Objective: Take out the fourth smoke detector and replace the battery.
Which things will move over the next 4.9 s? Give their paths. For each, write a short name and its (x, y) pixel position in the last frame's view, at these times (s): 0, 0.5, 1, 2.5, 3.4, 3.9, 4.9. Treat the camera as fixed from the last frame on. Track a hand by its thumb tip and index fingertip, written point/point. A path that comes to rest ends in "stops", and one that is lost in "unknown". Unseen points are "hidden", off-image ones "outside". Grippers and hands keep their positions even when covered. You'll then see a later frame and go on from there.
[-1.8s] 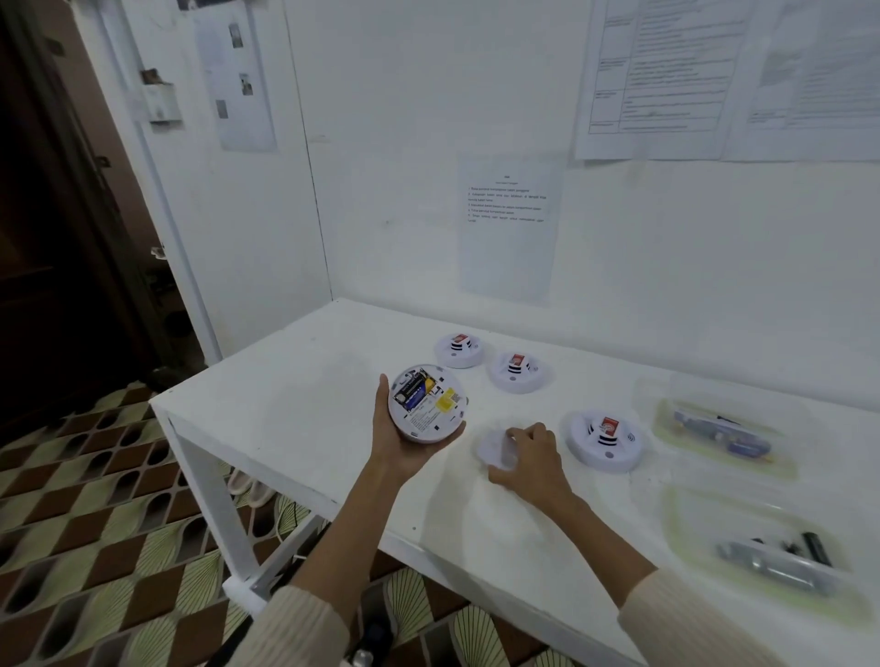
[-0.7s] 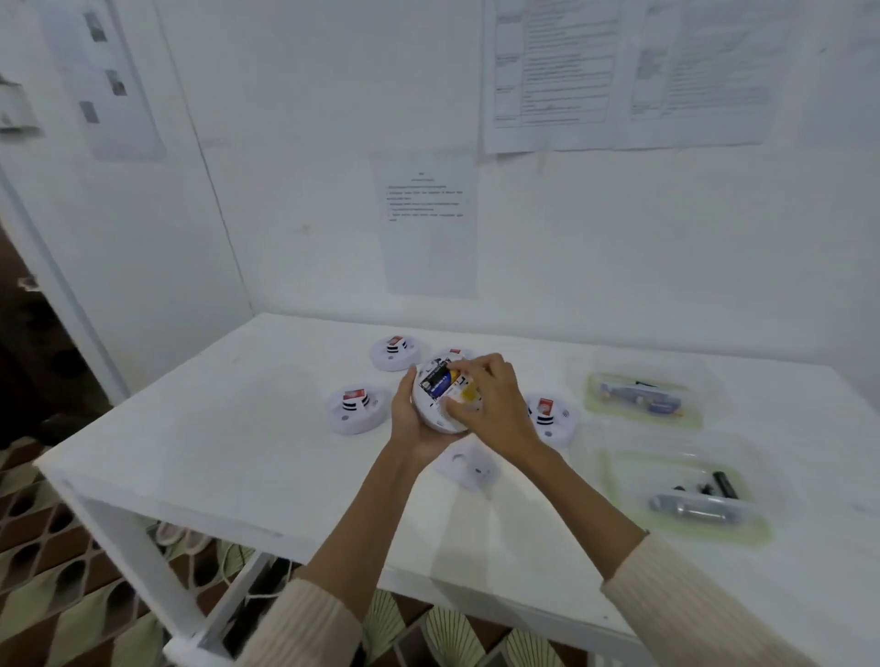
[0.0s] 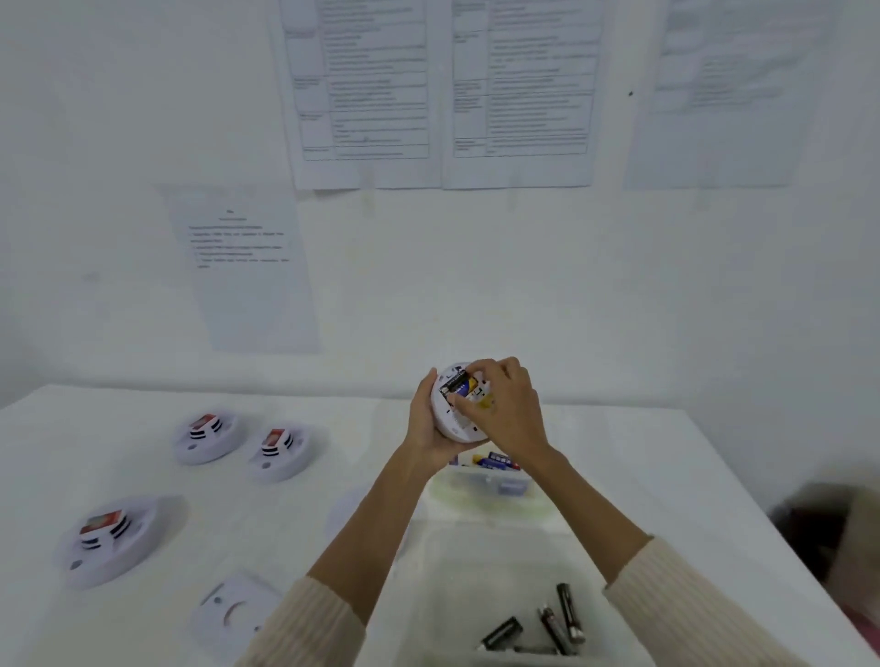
black and yellow battery: (455, 381) (472, 375) (480, 382) hidden hidden hidden hidden
blue and yellow battery: (463, 389) (477, 384) (482, 390) (459, 399) (462, 403) (466, 401) (466, 413)
left hand: (439, 372)/(480, 377) (459, 363)/(494, 372) (467, 364)/(484, 375) (432, 349)/(474, 366) (447, 370)/(477, 377) (450, 361)/(481, 367) (459, 368)/(468, 374)
right hand: (448, 393)/(466, 368) (463, 386)/(485, 345) (461, 389)/(474, 355) (448, 427)/(454, 340) (448, 407)/(466, 354) (451, 410)/(475, 350) (459, 433)/(473, 358)

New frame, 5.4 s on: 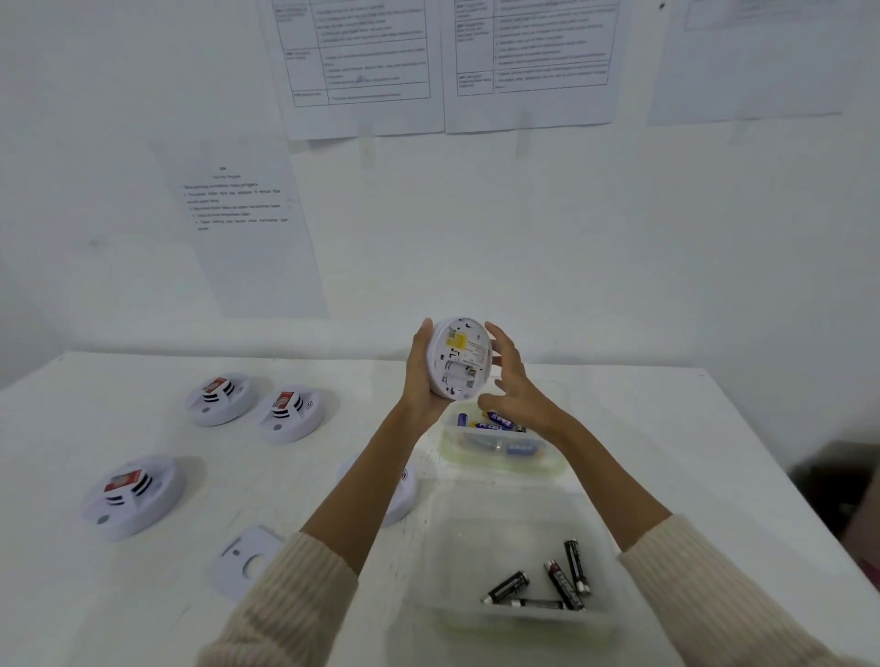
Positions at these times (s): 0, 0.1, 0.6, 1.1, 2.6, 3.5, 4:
white round smoke detector: (459, 359) (455, 365) (451, 469) (441, 516) (409, 464) stops
black AA battery: (505, 589) (505, 589) (505, 589) (505, 589) (413, 524) (429, 508) (426, 509)
left hand: (430, 324)/(477, 335) (426, 328)/(475, 339) (425, 415)/(478, 437) (414, 457)/(465, 475) (367, 427)/(426, 427) (361, 420)/(415, 421) (367, 425)/(423, 429)
right hand: (475, 403)/(482, 328) (472, 406)/(479, 333) (481, 487)/(478, 442) (488, 535)/(473, 486) (434, 516)/(448, 493) (458, 493)/(439, 473) (443, 488)/(433, 477)

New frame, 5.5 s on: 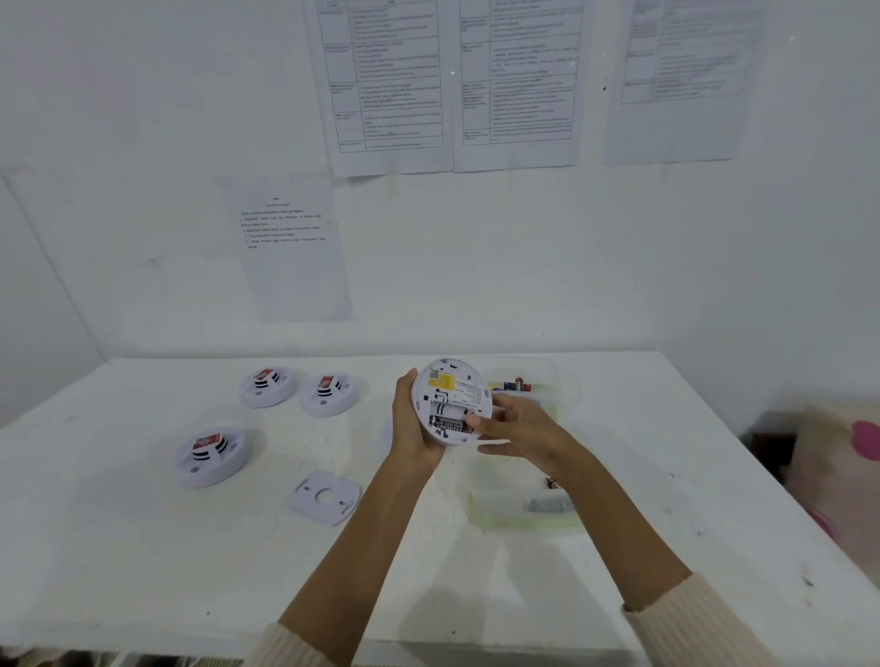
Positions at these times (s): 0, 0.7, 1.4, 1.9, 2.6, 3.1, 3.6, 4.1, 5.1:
white round smoke detector: (451, 400) (460, 408) (450, 402) (456, 398) (457, 413) (456, 409) (449, 398) (451, 392) (477, 403)
black AA battery: (450, 424) (459, 430) (449, 423) (456, 421) (454, 437) (459, 428) hidden hidden (471, 429)
black AA battery: (547, 505) (547, 505) (484, 373) (453, 404) (476, 447) (477, 401) (466, 399) (456, 398) (478, 411)
left hand: (420, 371)/(463, 374) (432, 381)/(464, 382) (422, 366)/(460, 371) (436, 358)/(446, 347) (438, 381)/(455, 387) (441, 379)/(446, 387) (432, 377)/(449, 379) (425, 366)/(437, 360) (454, 372)/(468, 373)
right hand: (466, 418)/(465, 404) (539, 479)/(513, 488) (484, 360)/(478, 345) (450, 399)/(438, 388) (450, 419)/(445, 408) (464, 379)/(475, 368) (428, 406)/(425, 395) (429, 398)/(475, 358) (453, 413)/(496, 381)

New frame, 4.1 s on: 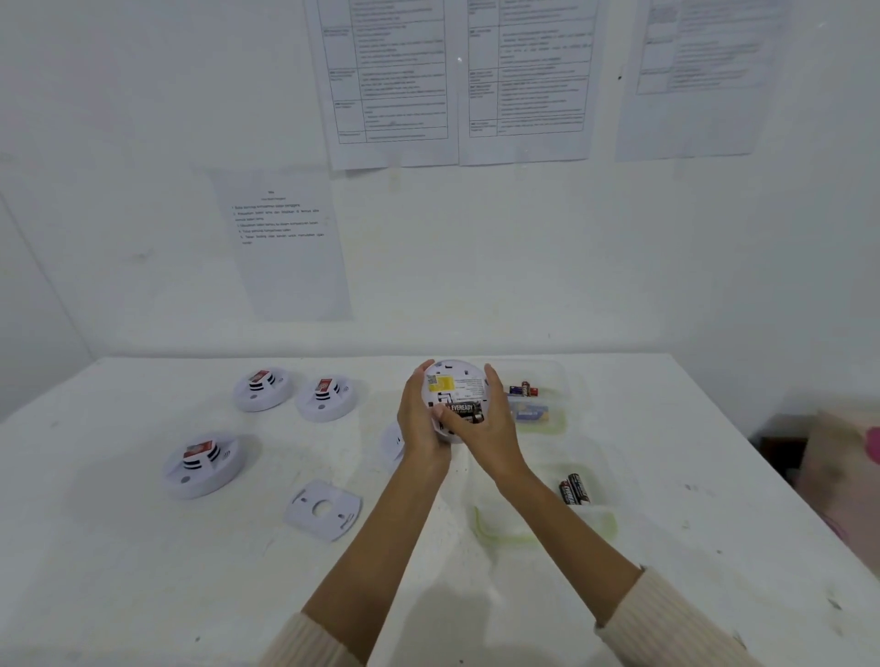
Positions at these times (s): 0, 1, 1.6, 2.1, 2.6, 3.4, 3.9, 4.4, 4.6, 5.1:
white round smoke detector: (457, 400) (484, 413) (496, 421) (364, 446) (233, 481) (205, 481) (213, 440) (195, 440) (194, 441) (202, 441)
white mounting plate: (325, 509) (325, 509) (325, 509) (311, 510) (298, 511) (304, 488) (197, 440) (183, 436) (187, 436) (199, 436)
black AA battery: hidden (478, 439) (496, 443) (364, 469) (233, 508) (207, 507) hidden hidden hidden hidden
black AA battery: (463, 408) (486, 423) (497, 431) (364, 458) (229, 494) (201, 494) hidden hidden hidden hidden
left hand: (429, 372)/(441, 365) (460, 380)/(474, 380) (470, 388)/(491, 385) (335, 409)/(348, 406) (206, 448)/(213, 446) (164, 446)/(195, 435) (151, 428)/(202, 418) (152, 432)/(185, 423) (158, 435)/(202, 413) (164, 423)/(220, 404)
right hand: (435, 408)/(482, 364) (459, 423)/(505, 389) (511, 410)/(521, 393) (412, 415)/(400, 417) (276, 535)/(292, 497) (285, 508)/(314, 455) (174, 461)/(210, 395) (156, 452)/(193, 393) (162, 457)/(189, 398) (183, 455)/(192, 405)

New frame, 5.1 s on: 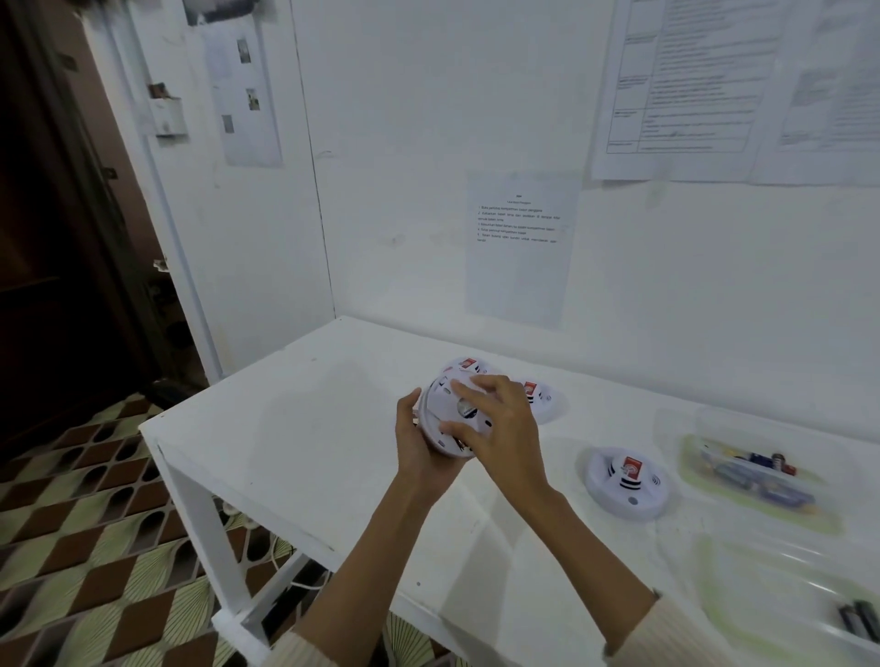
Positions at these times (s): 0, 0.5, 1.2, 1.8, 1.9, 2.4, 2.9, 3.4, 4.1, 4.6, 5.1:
white round smoke detector: (454, 413) (457, 406) (451, 403) (447, 398) (446, 399) (447, 396) (449, 402) (454, 402) (484, 384) (499, 396) (507, 400)
white mounting plate: (462, 408) (462, 405) (455, 399) (451, 396) (450, 397) (452, 394) (452, 400) (458, 402) (500, 383) hidden hidden
left hand: (428, 387)/(468, 384) (427, 381)/(460, 372) (426, 375)/(460, 369) (418, 374)/(449, 364) (417, 375)/(446, 364) (419, 370)/(450, 360) (424, 371)/(454, 372) (426, 376)/(456, 371) (454, 360)/(475, 362) (479, 388)/(483, 366) (494, 368)/(493, 365)
right hand: (442, 421)/(455, 379) (442, 416)/(460, 380) (447, 432)/(464, 376) (431, 414)/(463, 369) (430, 415)/(463, 367) (426, 401)/(448, 356) (427, 404)/(449, 359) (426, 397)/(462, 370) (475, 413)/(488, 368) (504, 412)/(518, 368) (527, 402)/(524, 389)

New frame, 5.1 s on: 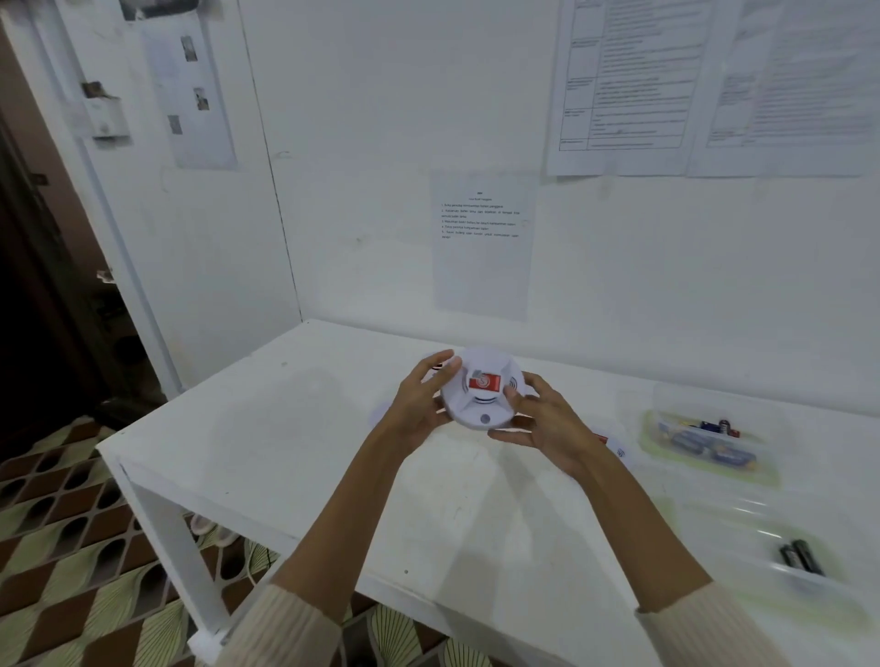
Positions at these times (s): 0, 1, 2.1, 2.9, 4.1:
white round smoke detector: (481, 388) (486, 401) (481, 398) (490, 406) (520, 412)
left hand: (468, 357)/(466, 356) (479, 394)/(474, 359) (484, 387)/(473, 359) (482, 395)/(482, 364) (507, 393)/(514, 371)
right hand: (500, 388)/(496, 376) (480, 428)/(498, 367) (477, 419)/(491, 363) (494, 395)/(503, 368) (515, 440)/(536, 378)

